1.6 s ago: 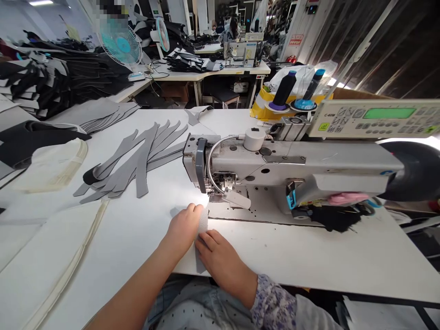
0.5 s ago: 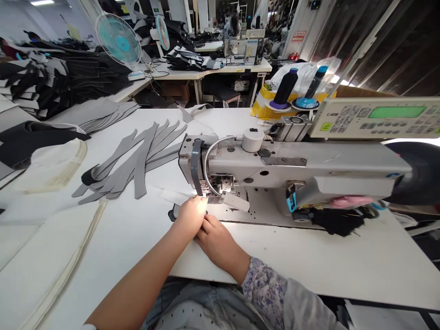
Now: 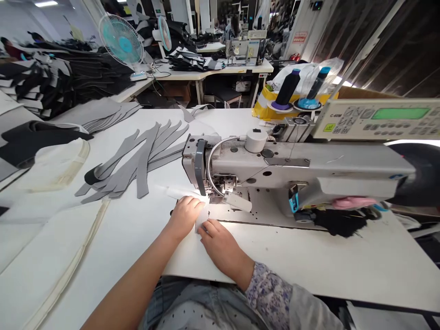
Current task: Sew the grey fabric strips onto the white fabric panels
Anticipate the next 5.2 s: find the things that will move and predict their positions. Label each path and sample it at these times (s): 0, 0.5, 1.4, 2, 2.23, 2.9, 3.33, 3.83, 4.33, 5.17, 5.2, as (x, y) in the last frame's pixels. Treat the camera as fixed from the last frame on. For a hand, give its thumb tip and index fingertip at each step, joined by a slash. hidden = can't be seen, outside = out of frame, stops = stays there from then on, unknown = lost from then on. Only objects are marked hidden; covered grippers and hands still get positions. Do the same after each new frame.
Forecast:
grey fabric strip: (203, 209) (205, 204) (191, 182) hidden hidden hidden hidden hidden hidden hidden hidden
white fabric panel: (175, 180) (175, 175) (182, 167) hidden hidden hidden hidden hidden hidden hidden hidden
grey fabric strip: (144, 154) (144, 154) (144, 154) (144, 240) (156, 262) (192, 255) (197, 252) (198, 243) (194, 239) (190, 247) (188, 247)
left hand: (195, 209)/(202, 208) (201, 201)/(205, 202) (178, 181)/(179, 176) (163, 278)/(177, 275) (160, 226)/(164, 215) (197, 219)/(199, 207) (201, 208)/(205, 198) (199, 201)/(205, 195) (200, 196)/(202, 193) (202, 197)/(206, 193) (203, 197)/(206, 193)
right hand: (204, 237)/(200, 237) (202, 226)/(200, 221) (206, 226)/(200, 221) (191, 244)/(175, 237) (177, 275)/(165, 264) (207, 288)/(194, 276) (204, 280)/(196, 265) (205, 262)/(197, 252) (200, 257)/(194, 244) (205, 255)/(194, 244) (205, 256)/(194, 244)

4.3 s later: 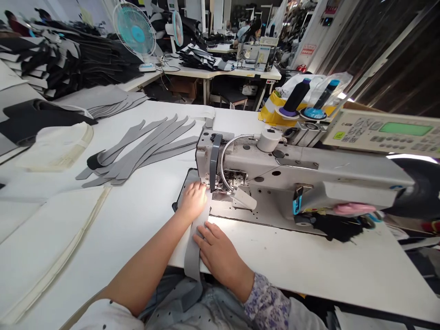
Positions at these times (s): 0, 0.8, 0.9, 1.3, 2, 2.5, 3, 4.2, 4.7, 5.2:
grey fabric strip: (197, 231) (194, 237) (192, 238) (189, 239) (187, 240) (183, 244) (193, 275) (202, 259) (200, 258) (198, 254)
white fabric panel: hidden hidden hidden hidden outside outside (170, 223) (173, 248) (173, 246) (175, 239)
right hand: (199, 250)/(194, 237) (204, 248)/(195, 236) (204, 249)/(195, 237) (203, 281)/(185, 281) (195, 291)/(191, 284) (198, 292)/(185, 291) (199, 242)/(196, 239) (204, 236)/(197, 232) (203, 233)/(200, 233) (202, 228)/(200, 228)

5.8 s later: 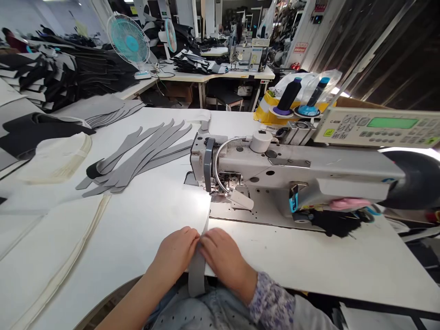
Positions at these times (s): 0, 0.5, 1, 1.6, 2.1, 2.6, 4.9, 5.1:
grey fabric strip: (198, 255) (202, 235) (202, 227) (206, 220) (205, 215) (207, 208) hidden hidden
white fabric panel: (177, 218) (178, 206) (181, 200) (183, 192) (180, 184) (178, 179) (198, 146) hidden
left hand: (193, 236)/(195, 243) (194, 221)/(197, 227) (189, 227)/(192, 230) (194, 218)/(200, 221) (191, 211)/(200, 208) (198, 207)/(203, 207) (187, 164)/(189, 157) (137, 173)/(136, 169)
right hand: (201, 248)/(199, 244) (197, 266)/(195, 251) (199, 255)/(195, 239) (200, 258)/(198, 245) (199, 252)/(198, 240) (200, 244)/(196, 236) (207, 224)/(198, 218) (206, 223)/(197, 218)

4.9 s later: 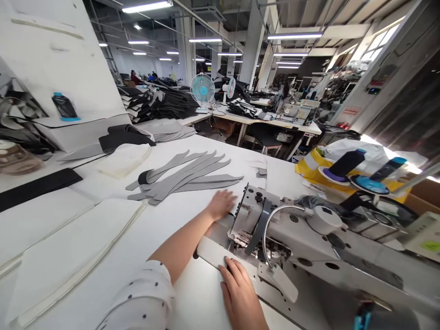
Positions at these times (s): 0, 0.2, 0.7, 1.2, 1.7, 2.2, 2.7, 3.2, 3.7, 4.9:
grey fabric strip: hidden hidden (196, 261) (201, 256) (219, 292) (219, 307) (219, 299) (214, 290) (213, 298) (213, 292)
grey fabric strip: hidden hidden (197, 216) (181, 207) stops
white fabric panel: hidden hidden hidden hidden hidden hidden hidden hidden (5, 259) (50, 261)
left hand: (222, 197)/(225, 191) (177, 190)/(177, 186) (177, 306)/(190, 311) (212, 272)/(213, 273) (192, 247)/(201, 243) (233, 261)/(238, 252) (232, 255)/(236, 250) (227, 247)/(232, 244) (18, 248)/(13, 248) (62, 279)/(67, 279)
right hand: (228, 281)/(219, 268) (227, 279)/(219, 267) (212, 289)/(204, 273) (205, 309)/(203, 300) (217, 319)/(212, 312) outside/(214, 329) (219, 323)/(213, 316) (216, 303)/(211, 292) outside outside

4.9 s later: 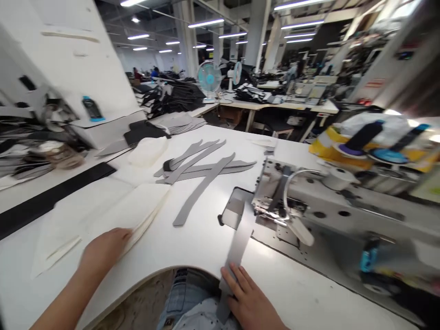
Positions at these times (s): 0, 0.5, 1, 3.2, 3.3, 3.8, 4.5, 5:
grey fabric strip: (239, 247) (250, 259) (266, 275) (244, 265) (246, 262) (255, 250) (258, 241) (259, 229)
white fabric panel: (113, 225) (178, 226) (235, 227) (222, 228) (227, 214) (230, 213) (234, 205) (234, 197)

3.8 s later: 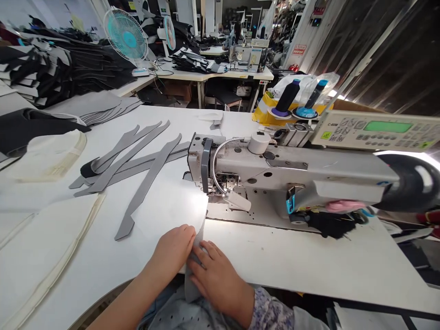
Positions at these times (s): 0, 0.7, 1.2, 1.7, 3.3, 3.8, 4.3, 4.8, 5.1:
grey fabric strip: (197, 244) (202, 231) (204, 217) (201, 218) (203, 201) (206, 161) (208, 126) stops
grey fabric strip: (146, 183) (146, 183) (146, 183) (146, 183) (146, 183) (146, 183) (146, 183) (189, 223) (196, 237)
white fabric panel: (173, 211) (177, 201) (178, 191) (177, 185) (176, 171) (184, 154) (190, 139) hidden hidden
left hand: (188, 236)/(188, 243) (188, 224)/(195, 227) (192, 213)/(198, 214) (191, 212)/(193, 215) (197, 198)/(199, 201) unknown
right hand: (189, 281)/(187, 261) (194, 264)/(191, 247) (189, 254)/(187, 232) (192, 261)/(192, 246) (202, 223)/(196, 216) (206, 223)/(198, 216) (205, 223)/(197, 216) (194, 237)/(184, 230) (197, 253)/(187, 246)

